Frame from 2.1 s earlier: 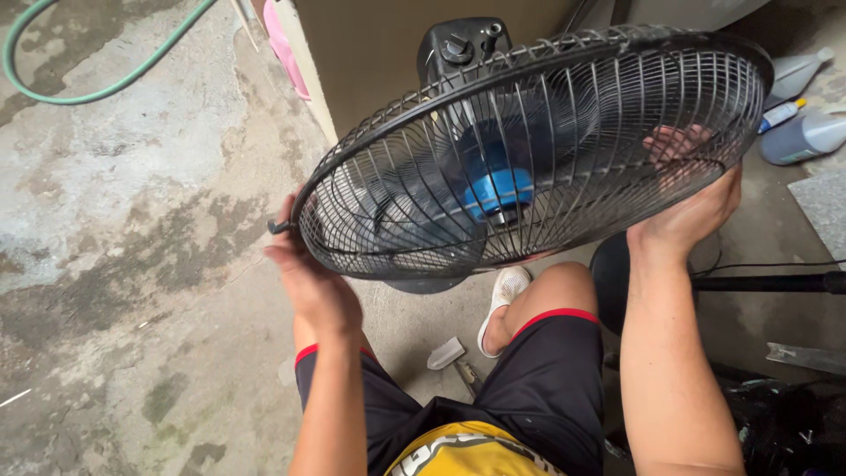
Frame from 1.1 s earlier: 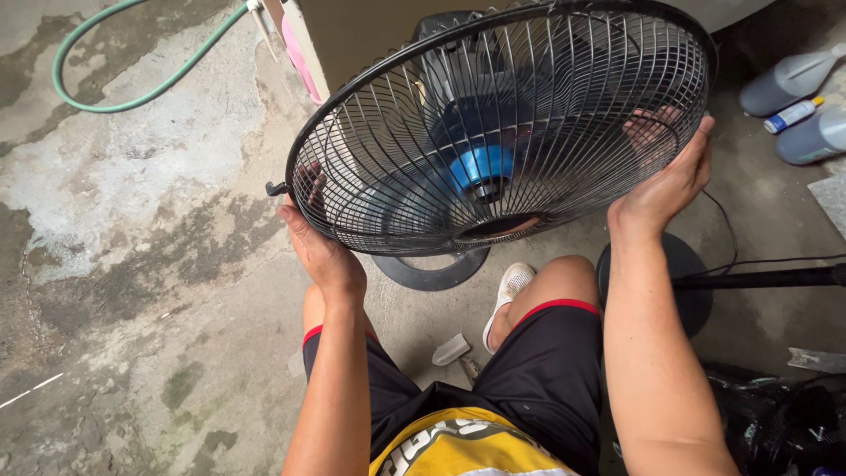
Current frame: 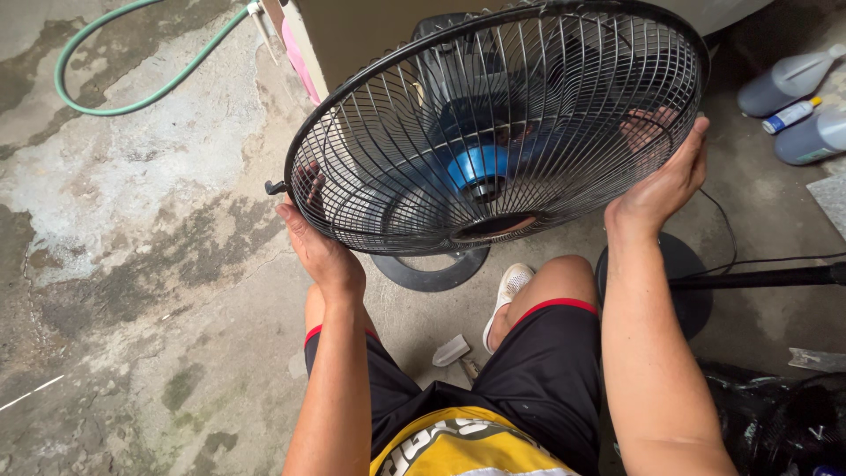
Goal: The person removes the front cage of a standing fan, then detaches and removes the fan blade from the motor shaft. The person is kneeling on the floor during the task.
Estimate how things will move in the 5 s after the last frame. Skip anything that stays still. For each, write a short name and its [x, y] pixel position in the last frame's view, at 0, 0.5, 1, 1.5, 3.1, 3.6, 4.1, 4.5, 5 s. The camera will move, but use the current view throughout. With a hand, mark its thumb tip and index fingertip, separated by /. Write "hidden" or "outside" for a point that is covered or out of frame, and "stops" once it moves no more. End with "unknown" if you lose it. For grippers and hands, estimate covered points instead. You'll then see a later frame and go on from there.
left hand: [278, 209]/[311, 171] [278, 209]/[311, 171] [267, 215]/[296, 173] [264, 220]/[280, 175] unknown
right hand: [710, 128]/[687, 106] [711, 130]/[676, 109] [743, 135]/[682, 102] [736, 140]/[680, 112] [744, 227]/[668, 211] [577, 234]/[468, 253] [619, 232]/[487, 244] [626, 233]/[499, 244] [698, 221]/[684, 221]

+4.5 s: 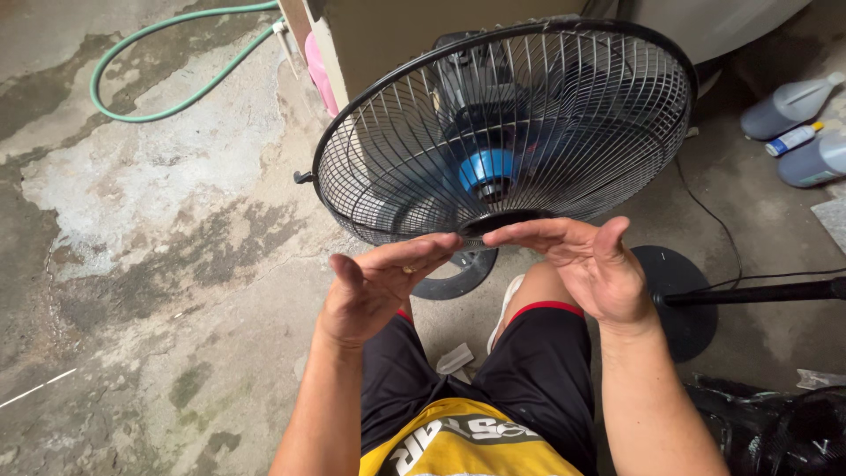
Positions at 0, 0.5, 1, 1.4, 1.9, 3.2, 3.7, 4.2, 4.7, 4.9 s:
left hand: [326, 261]/[423, 254] [408, 40]/[419, 21] [442, 52]/[451, 37] [274, 32]/[279, 5] [376, 246]/[342, 191] [396, 306]/[391, 296] [489, 297]/[504, 292] [487, 298]/[501, 291] [476, 297]/[493, 288] [447, 294]/[465, 284]
right hand: [626, 224]/[510, 237] [695, 222]/[682, 223] [638, 188]/[699, 141] [598, 199]/[655, 127] [610, 204]/[636, 145] [643, 217]/[644, 202] [535, 269]/[512, 270] [543, 266]/[518, 267] [541, 266]/[517, 266] [548, 262]/[526, 262]

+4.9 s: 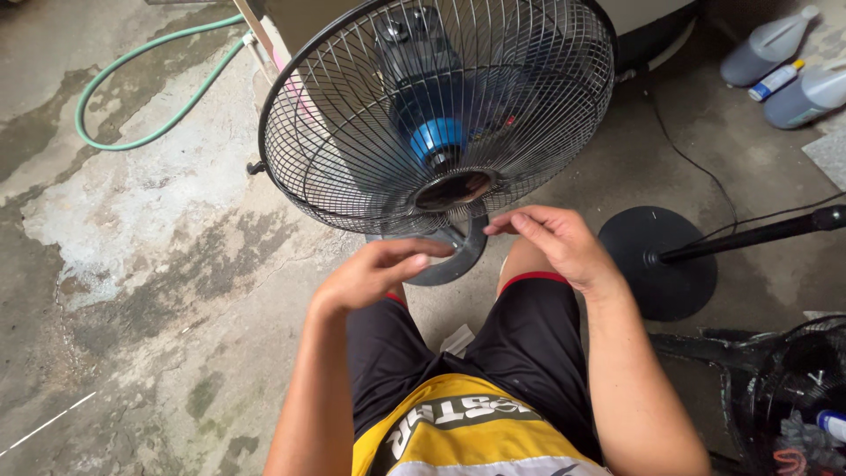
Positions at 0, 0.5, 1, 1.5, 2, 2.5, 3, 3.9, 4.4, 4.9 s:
left hand: [420, 263]/[441, 253] [247, 208]/[212, 183] [303, 199]/[233, 161] [301, 196]/[233, 162] [300, 197]/[240, 165] [305, 196]/[243, 163] [304, 196]/[241, 163] [273, 192]/[227, 159] [222, 91]/[234, 78] [390, 26]/[410, 11]
right hand: [520, 220]/[500, 224] [645, 135]/[645, 111] [607, 96]/[625, 56] [605, 102]/[625, 62] [608, 101]/[628, 61] [613, 100]/[632, 60] [612, 100]/[631, 60] [646, 88]/[644, 60] [645, 82]/[633, 55] [643, 83]/[631, 47]

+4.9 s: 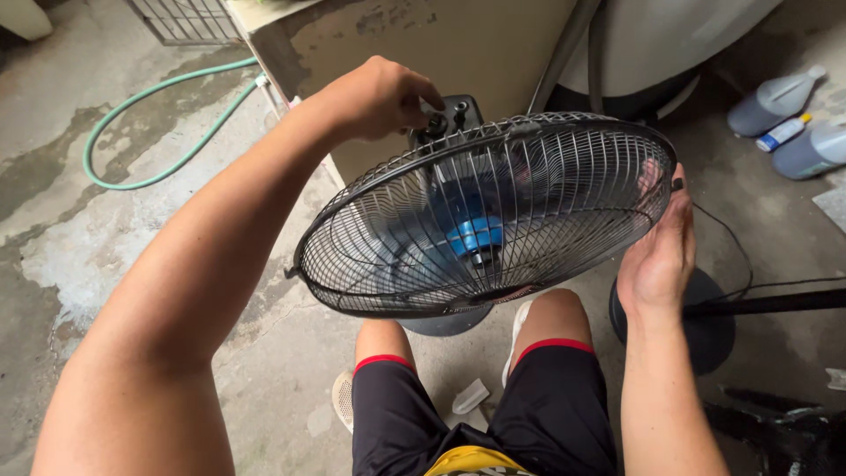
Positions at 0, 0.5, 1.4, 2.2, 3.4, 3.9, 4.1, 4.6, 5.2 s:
left hand: [420, 119]/[440, 105] [427, 123]/[437, 117] [414, 102]/[423, 97] [238, 234]/[240, 224] [258, 279]/[284, 245] [259, 279]/[284, 246] [260, 277]/[286, 244] [256, 268]/[284, 238] [258, 267]/[291, 236]
right hand: [688, 199]/[668, 155] [687, 198]/[664, 155] [680, 201]/[666, 162] [672, 198]/[655, 163] [671, 204]/[658, 169] [669, 205]/[657, 171] [671, 204]/[658, 170] [669, 183]/[663, 155] [667, 200]/[664, 169]

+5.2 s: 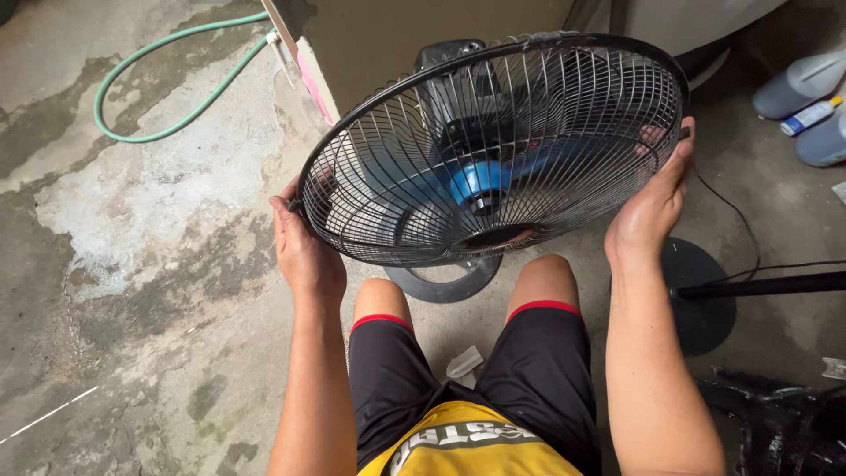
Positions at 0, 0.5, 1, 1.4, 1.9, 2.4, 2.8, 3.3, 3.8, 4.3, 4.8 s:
left hand: [273, 203]/[305, 177] [366, 69]/[364, 59] [462, 63]/[478, 51] [460, 62]/[474, 54] [441, 61]/[456, 41] [440, 66]/[476, 53] [454, 80]/[473, 66] [425, 62]/[440, 44] [453, 64]/[435, 57] [450, 70]/[455, 54] [199, 199]/[208, 173]
right hand: [686, 150]/[687, 121] [686, 157]/[682, 125] [673, 165]/[677, 140] [673, 167]/[676, 143] [669, 179]/[672, 151] [671, 180]/[674, 155] [674, 183]/[689, 150] [689, 185]/[692, 145] [678, 181]/[674, 143] [671, 182]/[667, 148] [698, 195]/[679, 161]

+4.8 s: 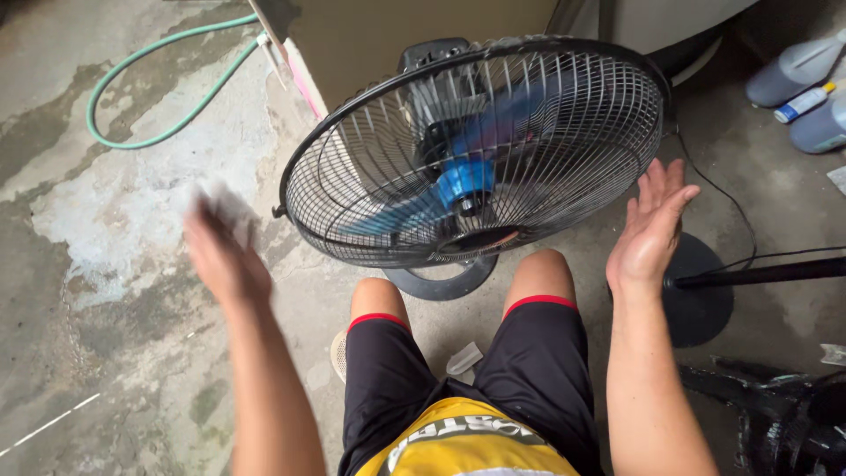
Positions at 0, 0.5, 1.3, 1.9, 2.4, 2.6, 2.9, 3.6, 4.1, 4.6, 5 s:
left hand: [193, 211]/[201, 184] [297, 263]/[307, 236] [301, 254]/[309, 224] [252, 114]/[252, 97] [433, 77]/[434, 58] [437, 77]/[451, 62] [429, 68]/[438, 45] [446, 70]/[425, 60] [436, 54]/[431, 73] [221, 158]/[243, 161] [272, 231]/[293, 208]
right hand: [698, 194]/[678, 158] [676, 192]/[658, 158] [682, 194]/[664, 160] [673, 189]/[661, 157] [664, 191]/[652, 153] [657, 191]/[645, 150] [661, 188]/[651, 146] [664, 188]/[648, 146] [662, 188]/[648, 149] [666, 171]/[642, 136] [679, 141]/[634, 140]

